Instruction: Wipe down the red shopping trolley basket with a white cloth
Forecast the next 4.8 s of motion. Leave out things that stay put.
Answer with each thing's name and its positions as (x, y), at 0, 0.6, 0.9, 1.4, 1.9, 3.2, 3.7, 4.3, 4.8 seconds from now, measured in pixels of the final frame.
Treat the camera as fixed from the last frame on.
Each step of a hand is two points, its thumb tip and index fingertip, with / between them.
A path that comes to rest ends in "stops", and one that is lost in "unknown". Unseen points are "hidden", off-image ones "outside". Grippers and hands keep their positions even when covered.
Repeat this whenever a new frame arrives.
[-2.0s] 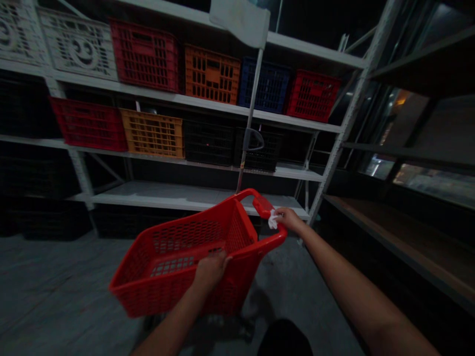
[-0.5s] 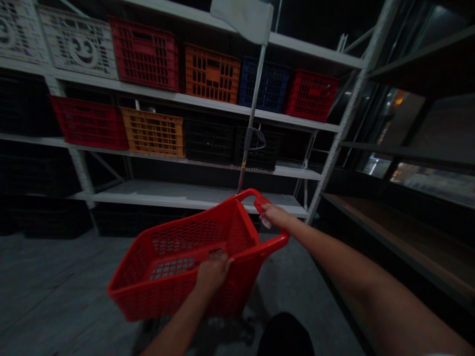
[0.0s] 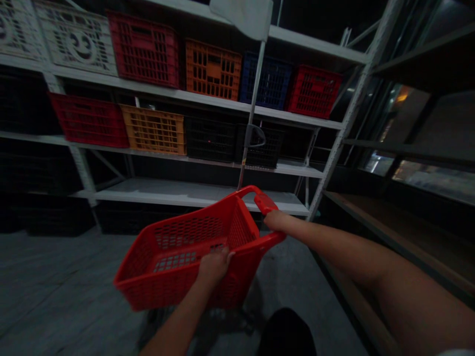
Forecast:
red shopping trolley: (197, 253) (194, 251) (197, 242) (203, 242) (204, 235) (194, 239) stops
white cloth: (266, 223) (265, 229) (277, 204) (258, 244) (253, 234) (243, 227) (244, 221) (234, 219) (221, 235)
left hand: (231, 252)/(226, 252) (230, 250)/(224, 251) (219, 248)/(214, 251) (236, 233)/(237, 234) (238, 239)/(234, 245) (234, 256)/(220, 253) (236, 255)/(222, 252) (236, 255)/(221, 252) (232, 255)/(218, 247)
right hand: (266, 224)/(266, 225) (264, 222)/(263, 221) (281, 204)/(281, 207) (264, 246)/(263, 244) (256, 240)/(255, 237) (249, 229)/(240, 224) (247, 226)/(241, 218) (236, 217)/(238, 223) (225, 229)/(226, 233)

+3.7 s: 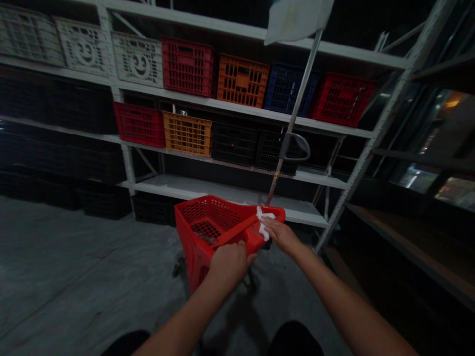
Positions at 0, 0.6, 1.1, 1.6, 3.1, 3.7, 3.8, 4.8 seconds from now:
red shopping trolley: (218, 233) (218, 234) (218, 233) (223, 229) (231, 229) (230, 232) (228, 236) (231, 231)
white cloth: (263, 223) (253, 221) (240, 234) (271, 212) (259, 222) (247, 224) (236, 227) (246, 245)
left hand: (255, 255)/(241, 250) (255, 255)/(241, 251) (251, 254)/(238, 245) (247, 251)/(235, 242) (245, 249)/(233, 241) (231, 249)/(225, 235) (226, 250)/(223, 237) (222, 249)/(223, 237)
right hand: (266, 229)/(260, 220) (255, 219)/(256, 225) (244, 229)/(245, 233) (270, 211)/(272, 216) (252, 245)/(248, 231) (246, 247)/(244, 229) (235, 254)/(232, 236) (243, 244)/(245, 241)

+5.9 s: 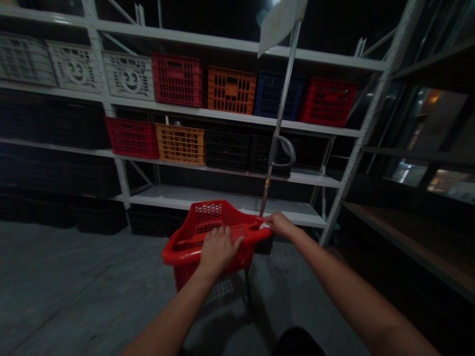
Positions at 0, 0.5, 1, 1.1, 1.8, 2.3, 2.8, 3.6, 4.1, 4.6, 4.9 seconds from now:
red shopping trolley: (213, 229) (209, 230) (210, 233) (210, 232) (211, 231) (210, 233) (210, 237) (214, 238) (223, 236) (226, 238) (232, 239)
white cloth: (264, 226) (241, 222) (254, 231) (266, 222) (265, 236) (246, 242) (251, 243) (259, 244) (261, 237) (271, 243) (271, 238)
left hand: (241, 236)/(230, 229) (235, 236)/(224, 230) (228, 238)/(219, 231) (228, 238)/(219, 231) (229, 238)/(220, 230) (229, 239)/(220, 231) (217, 247)/(210, 236) (219, 245)/(212, 236) (227, 245)/(218, 234) (224, 244)/(217, 232) (220, 248)/(216, 231)
right hand: (266, 223)/(261, 226) (242, 224)/(240, 227) (264, 233)/(258, 235) (274, 221)/(267, 220) (269, 238)/(262, 234) (247, 234)/(245, 236) unknown

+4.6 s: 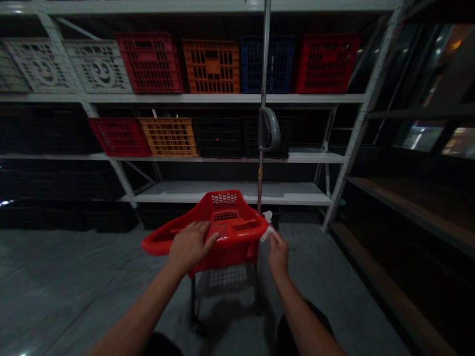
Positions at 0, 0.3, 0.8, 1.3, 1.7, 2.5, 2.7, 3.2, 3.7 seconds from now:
red shopping trolley: (220, 227) (227, 228) (231, 226) (227, 229) (226, 228) (238, 234) (241, 230) (247, 230) (249, 231)
white cloth: (268, 227) (268, 222) (265, 213) (243, 230) (233, 230) (261, 231) (237, 240) (247, 240) (246, 244)
left hand: (217, 234)/(211, 223) (214, 238)/(211, 222) (235, 228)/(230, 219) (242, 242)/(231, 247) (227, 242)/(221, 245) (217, 235)/(214, 240) (218, 232)/(215, 241) (214, 230)/(212, 240) (209, 234)/(205, 241)
right hand: (269, 232)/(266, 224) (267, 224)/(264, 215) (264, 218)/(260, 210) (245, 225)/(243, 225) (236, 223)/(234, 226) (258, 232)/(259, 225) (231, 248)/(236, 243) (249, 242)/(245, 239) (253, 241)/(250, 237)

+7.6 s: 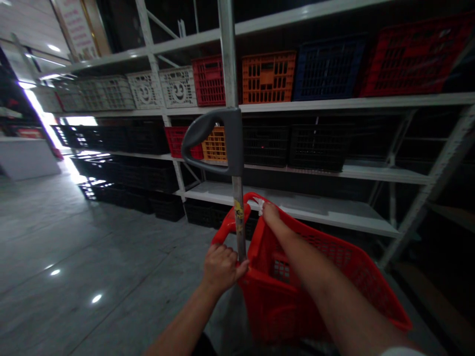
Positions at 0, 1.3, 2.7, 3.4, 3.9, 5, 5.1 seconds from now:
red shopping trolley: (308, 279) (295, 264) (280, 255) (286, 247) (285, 246) stops
white cloth: (260, 207) (263, 255) (358, 280) (266, 237) (349, 260) hidden hidden
left hand: (246, 259)/(234, 264) (246, 241)/(235, 243) (237, 234)/(227, 236) (247, 227)/(238, 228) (246, 226)/(236, 229) unknown
right hand: (261, 209)/(259, 209) (267, 261)/(263, 262) (364, 289)/(357, 286) (273, 243)/(269, 241) (355, 265)/(350, 264) (313, 247)/(316, 250) (307, 235)/(309, 238)

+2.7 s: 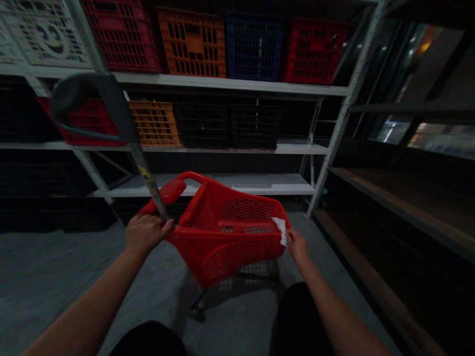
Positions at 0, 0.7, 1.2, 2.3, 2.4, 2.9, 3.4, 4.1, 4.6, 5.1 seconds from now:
red shopping trolley: (223, 229) (228, 222) (228, 221) (222, 222) stops
white cloth: (281, 229) (207, 217) (277, 218) hidden hidden hidden hidden (222, 274) (207, 273) (210, 279)
left hand: (172, 221)/(162, 227) (184, 212)/(174, 216) (182, 212)/(173, 217) unknown
right hand: (285, 234)/(281, 234) (215, 221)/(211, 221) (281, 220)/(279, 220) (239, 212)/(242, 214) (234, 204)/(236, 206) (224, 203)/(225, 204) (223, 213)/(223, 215) (229, 257)/(231, 259) (210, 281)/(215, 259) (220, 255)/(226, 264)

